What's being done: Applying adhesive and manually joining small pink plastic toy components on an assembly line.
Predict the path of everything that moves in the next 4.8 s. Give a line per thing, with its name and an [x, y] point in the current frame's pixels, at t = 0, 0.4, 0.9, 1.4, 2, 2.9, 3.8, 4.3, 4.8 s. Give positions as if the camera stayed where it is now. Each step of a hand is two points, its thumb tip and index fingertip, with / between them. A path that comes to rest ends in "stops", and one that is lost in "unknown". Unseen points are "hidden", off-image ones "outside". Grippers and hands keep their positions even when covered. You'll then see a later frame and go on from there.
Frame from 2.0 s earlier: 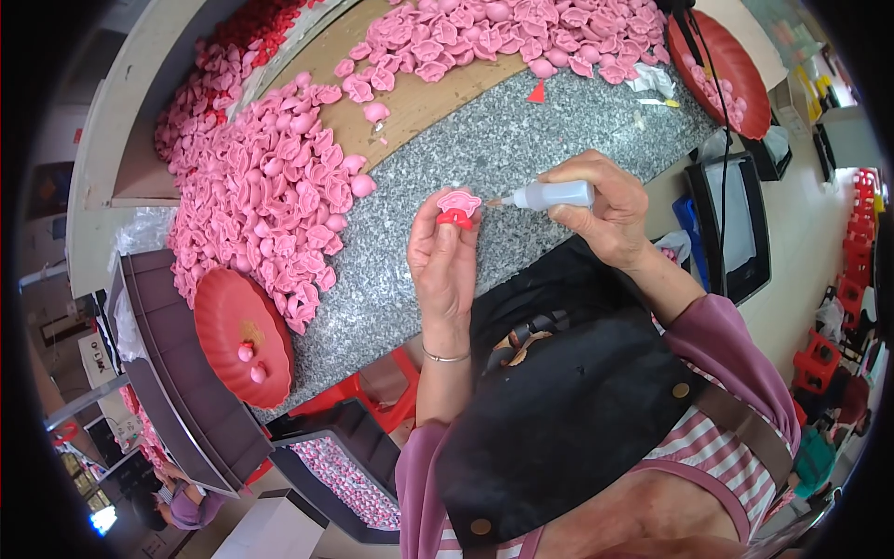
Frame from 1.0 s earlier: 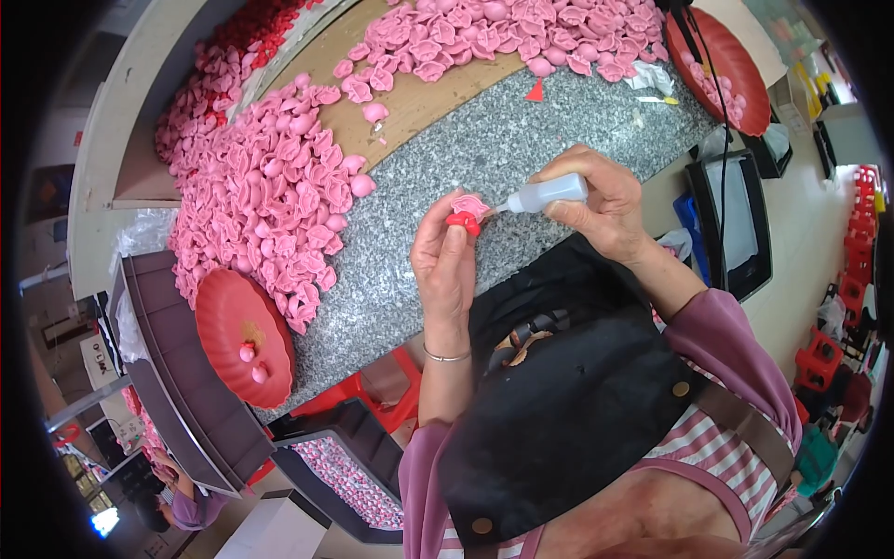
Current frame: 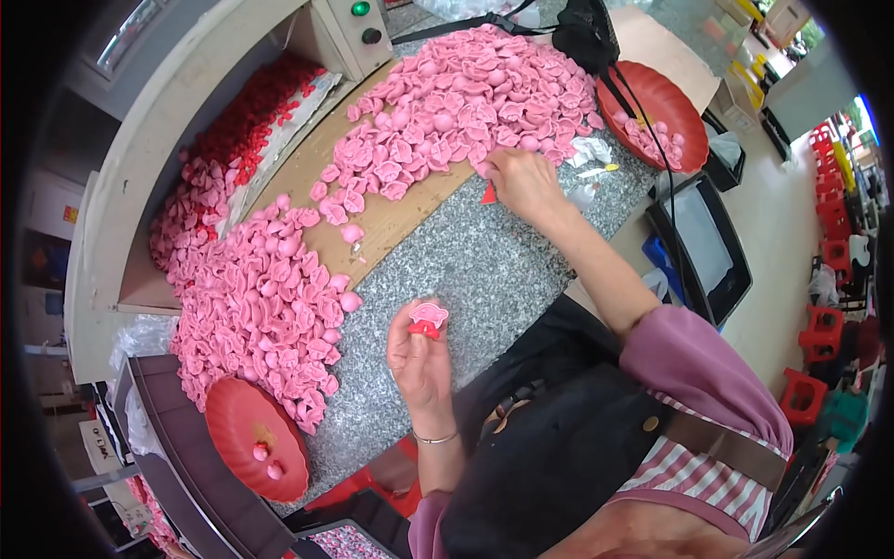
pink toy half with red feet: [427, 320] [413, 330] [422, 326] [436, 329] [438, 329] [442, 331] [433, 333] [443, 291] [432, 303]
pink rounded toy shell half: [485, 168] [464, 201] [463, 290] [438, 323] [444, 321] [447, 325] [444, 334] [449, 301] [436, 315]
left hand: [415, 337]/[410, 302] [403, 346]/[395, 309] [416, 340]/[408, 311] [431, 337]/[418, 312] [439, 336]/[427, 313] [442, 339]/[434, 316] [449, 342]/[427, 318] [440, 311]/[428, 288] [426, 322]/[416, 312]
right hand: [493, 173]/[500, 169] [477, 199]/[482, 193] [475, 291]/[470, 281] [449, 331]/[436, 310] [453, 331]/[440, 313] [459, 334]/[444, 316] [456, 338]/[444, 325] [465, 296]/[461, 287] [456, 300]/[453, 292]

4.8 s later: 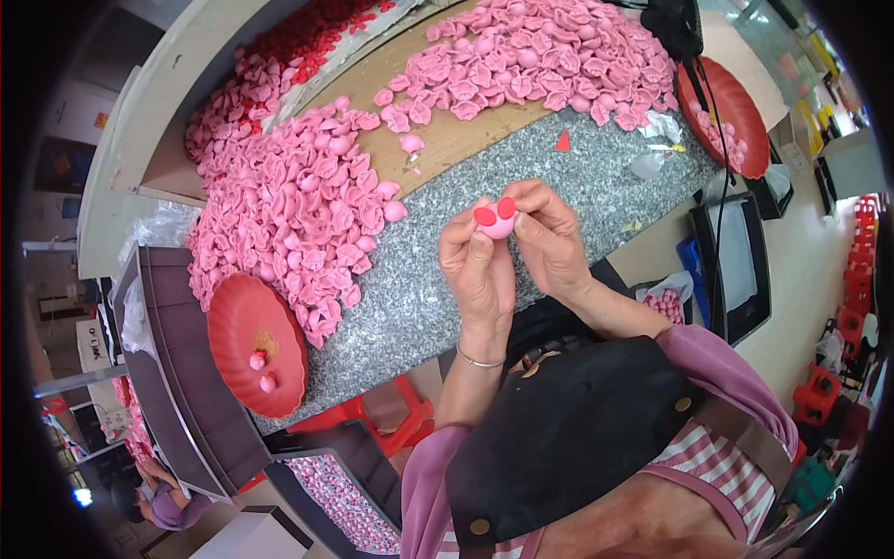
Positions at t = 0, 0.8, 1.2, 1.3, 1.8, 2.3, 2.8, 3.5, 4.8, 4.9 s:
pink toy half with red feet: [492, 219] [441, 221] [455, 187] [454, 181] [453, 178] [452, 176] [451, 173] [454, 228] [469, 233] [463, 244]
pink rounded toy shell half: [500, 226] [450, 229] [463, 198] [462, 193] [459, 190] [457, 187] [455, 184] [462, 234] [477, 234] [474, 238]
left hand: [480, 239]/[471, 226] [449, 225]/[454, 215] [522, 161]/[528, 156] [535, 154]/[542, 149] [593, 146]/[601, 145] [590, 146]/[597, 145] [508, 165]/[515, 158] [445, 244]/[435, 238] [486, 262]/[461, 228] [486, 265]/[459, 234]
right hand: [517, 222]/[516, 213] [472, 226]/[472, 232] [485, 192]/[483, 196] [483, 184]/[481, 190] [522, 163]/[517, 164] [496, 162]/[488, 165] [491, 178]/[491, 186] [467, 248]/[452, 219] [478, 252]/[470, 218] [475, 255]/[469, 228]

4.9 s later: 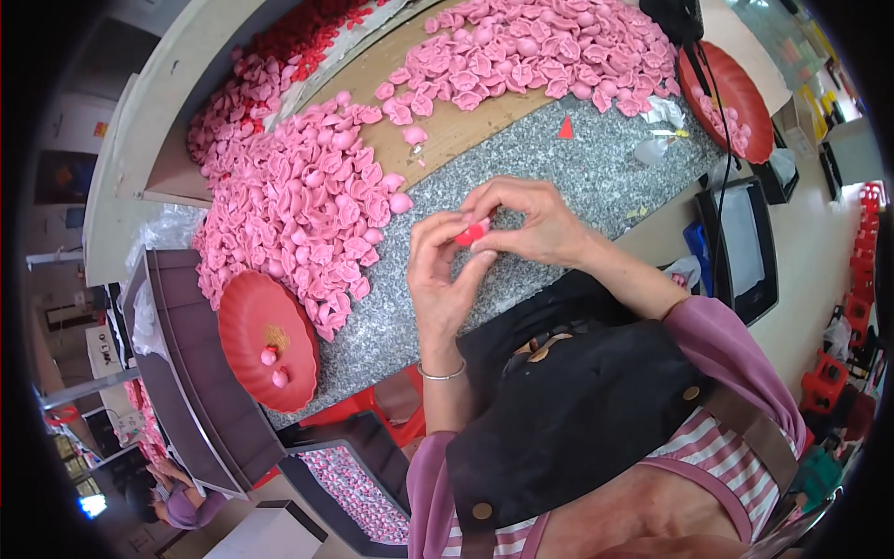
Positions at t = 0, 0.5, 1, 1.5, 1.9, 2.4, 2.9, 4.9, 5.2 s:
pink toy half with red feet: [469, 233] [470, 233] [475, 240] [480, 245] [482, 247] [485, 246] [484, 247] [452, 232] [432, 235]
pink rounded toy shell half: [481, 228] [479, 227] [481, 232] [486, 238] [488, 239] [491, 240] [490, 241] [461, 227] [439, 229]
left hand: [492, 254]/[465, 224] [483, 244]/[463, 218] [484, 247]/[468, 228] [491, 254]/[477, 242] [492, 254]/[477, 240] [493, 254]/[482, 243] [493, 254]/[482, 243] [472, 244]/[431, 218] [449, 248]/[406, 220]
right hand: [482, 244]/[475, 218] [484, 235]/[473, 209] [483, 240]/[477, 223] [487, 247]/[486, 236] [489, 249]/[490, 239] [489, 249]/[492, 240] [489, 251]/[491, 242] [505, 238]/[497, 215] [549, 233]/[552, 214]

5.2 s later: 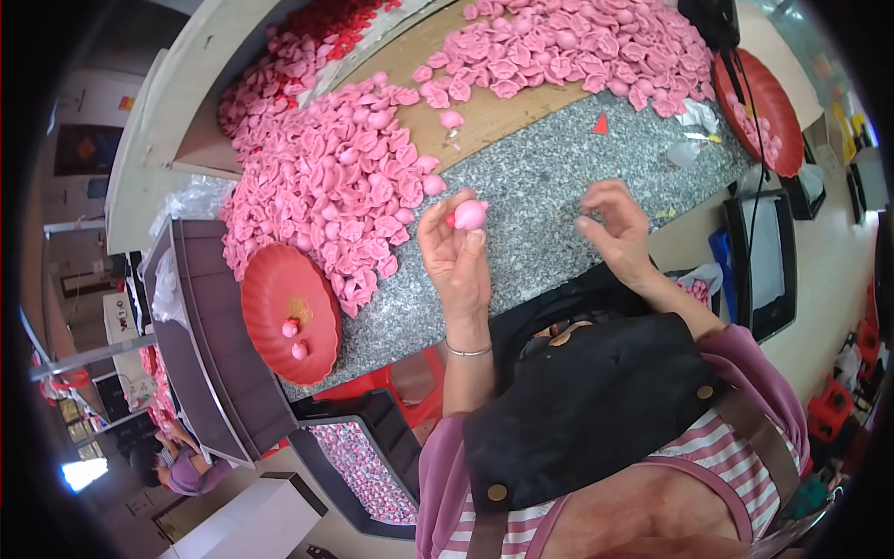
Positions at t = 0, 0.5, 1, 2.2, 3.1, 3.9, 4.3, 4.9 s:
pink toy half with red feet: [465, 218] [440, 222] [414, 234] [502, 240] [505, 238] [504, 237] [501, 237] [511, 254]
pink rounded toy shell half: [472, 212] [432, 219] [409, 230] [514, 243] [513, 246] [513, 246] [511, 246] [518, 260]
left hand: [481, 232]/[439, 201] [421, 236]/[424, 209] [394, 246]/[403, 222] [498, 250]/[494, 217] [498, 248]/[495, 218] [501, 246]/[499, 217] [497, 246]/[496, 217] [501, 259]/[508, 229]
right hand: [581, 225]/[585, 206] [669, 195]/[698, 186] [671, 158]/[710, 133] [519, 225]/[510, 219] [519, 244]/[516, 233] [515, 241]/[515, 234] [512, 237]/[512, 234] [527, 264]/[501, 248]

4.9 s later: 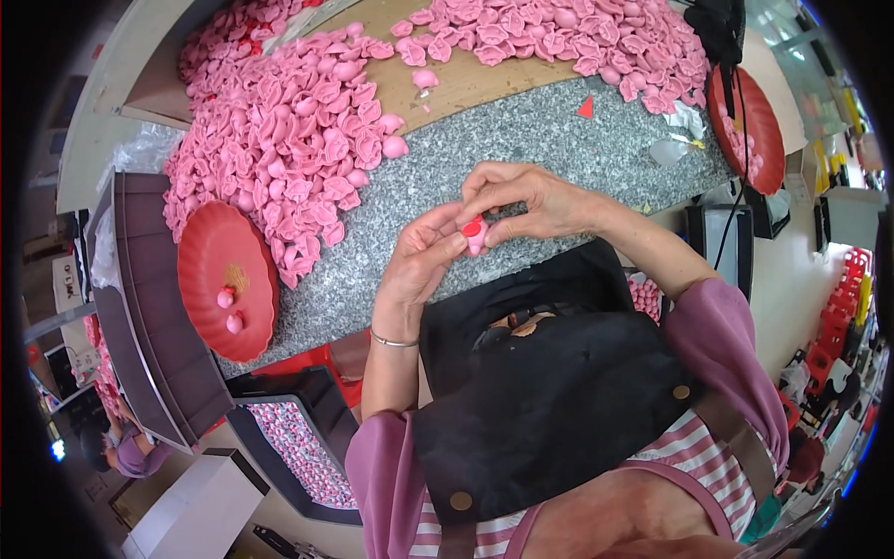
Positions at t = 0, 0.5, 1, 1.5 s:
left hand: [461, 236]/[471, 204] [461, 235]/[475, 206] [472, 248]/[486, 226] [477, 243]/[490, 225]

